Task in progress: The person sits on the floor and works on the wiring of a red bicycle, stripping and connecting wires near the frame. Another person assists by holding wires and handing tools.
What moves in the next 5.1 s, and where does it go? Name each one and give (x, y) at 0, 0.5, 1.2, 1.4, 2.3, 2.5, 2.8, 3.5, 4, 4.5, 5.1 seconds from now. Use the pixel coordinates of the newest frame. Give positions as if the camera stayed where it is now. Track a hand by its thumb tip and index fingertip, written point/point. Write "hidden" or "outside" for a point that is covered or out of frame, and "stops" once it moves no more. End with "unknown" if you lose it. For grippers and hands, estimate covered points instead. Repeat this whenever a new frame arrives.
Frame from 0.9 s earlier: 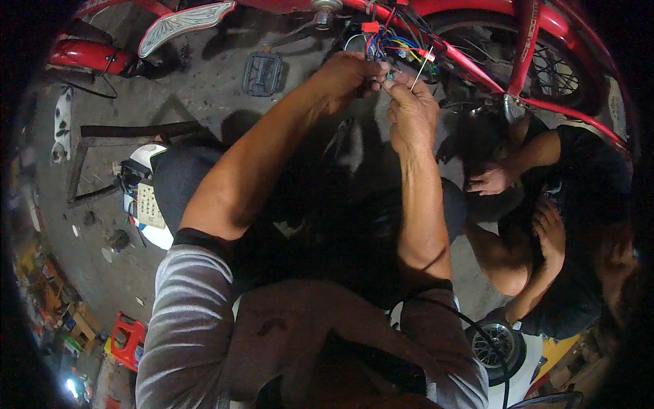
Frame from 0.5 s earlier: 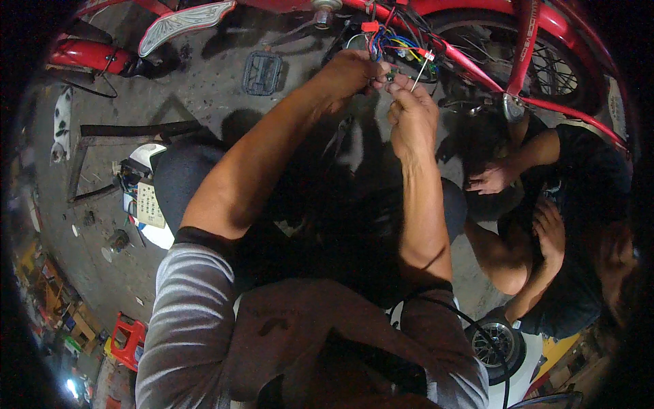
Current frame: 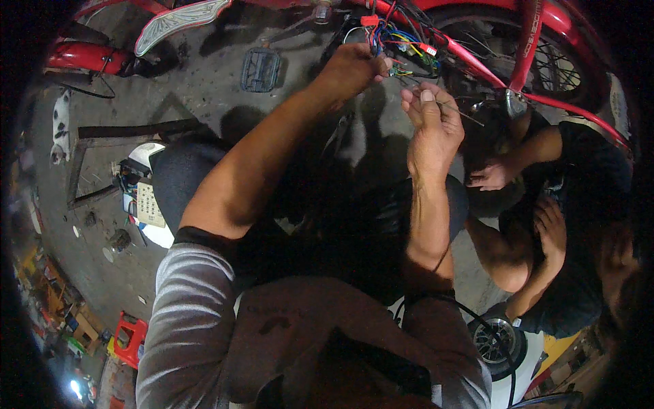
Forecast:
thin metal pick tool: (448, 105) (437, 100) (435, 97) (432, 95) (433, 106) (431, 106) (429, 105) (439, 105) (425, 103) (437, 101) (438, 100)
right hand: (431, 90)/(424, 86) (415, 87)/(416, 83) (412, 84)/(407, 82) (407, 84)/(405, 83) (414, 88)/(409, 84) (412, 88)/(408, 84) (411, 88)/(407, 85) (417, 90)/(412, 86) (401, 81)/(396, 76) (409, 70)/(404, 67) (412, 75)/(406, 68)

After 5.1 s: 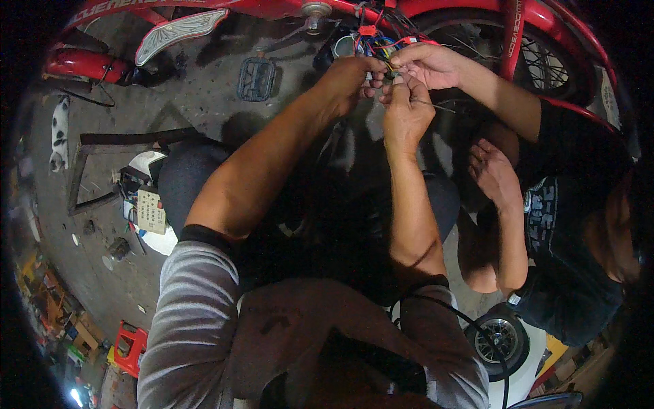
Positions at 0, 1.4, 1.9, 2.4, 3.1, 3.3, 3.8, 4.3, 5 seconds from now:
thin metal pick tool: (426, 103) hidden hidden (453, 155) (444, 143) (444, 138) (421, 111) stops
bundle of multicolored wires with connectors: (378, 47) (382, 44) (399, 53) (418, 59) (405, 50) (406, 49) (404, 49) (400, 54) (399, 56)
left hand: (381, 66)/(384, 69) (387, 62)/(393, 65) (395, 65)/(398, 77) (401, 71)/(412, 60) (403, 78)/(409, 65) (400, 77)/(404, 63) (390, 73)/(390, 59) (385, 73)/(384, 62) (386, 73)/(384, 63)
right hand: (401, 80)/(395, 74) (402, 94)/(401, 89) (356, 139)/(353, 138) (438, 140)/(436, 132) (438, 129)/(435, 120) (441, 125)/(441, 113) (420, 112)/(423, 94) (430, 114)/(426, 102) (430, 115)/(424, 103)

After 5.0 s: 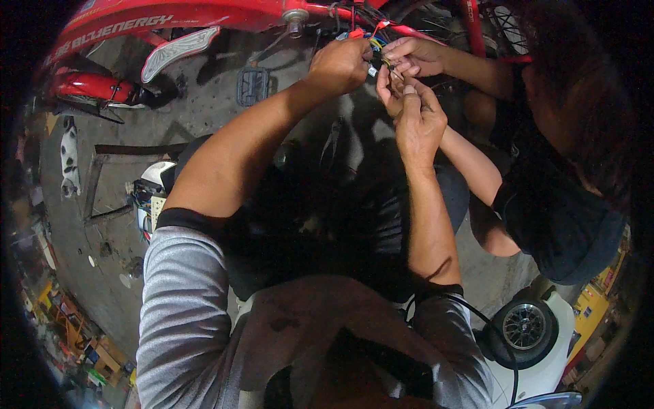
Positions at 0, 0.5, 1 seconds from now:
left hand: (366, 63)/(364, 54) (365, 30)/(362, 22) (222, 271)/(222, 263)
right hand: (411, 90)/(404, 82) (411, 88)/(405, 80) (389, 104)/(384, 96)

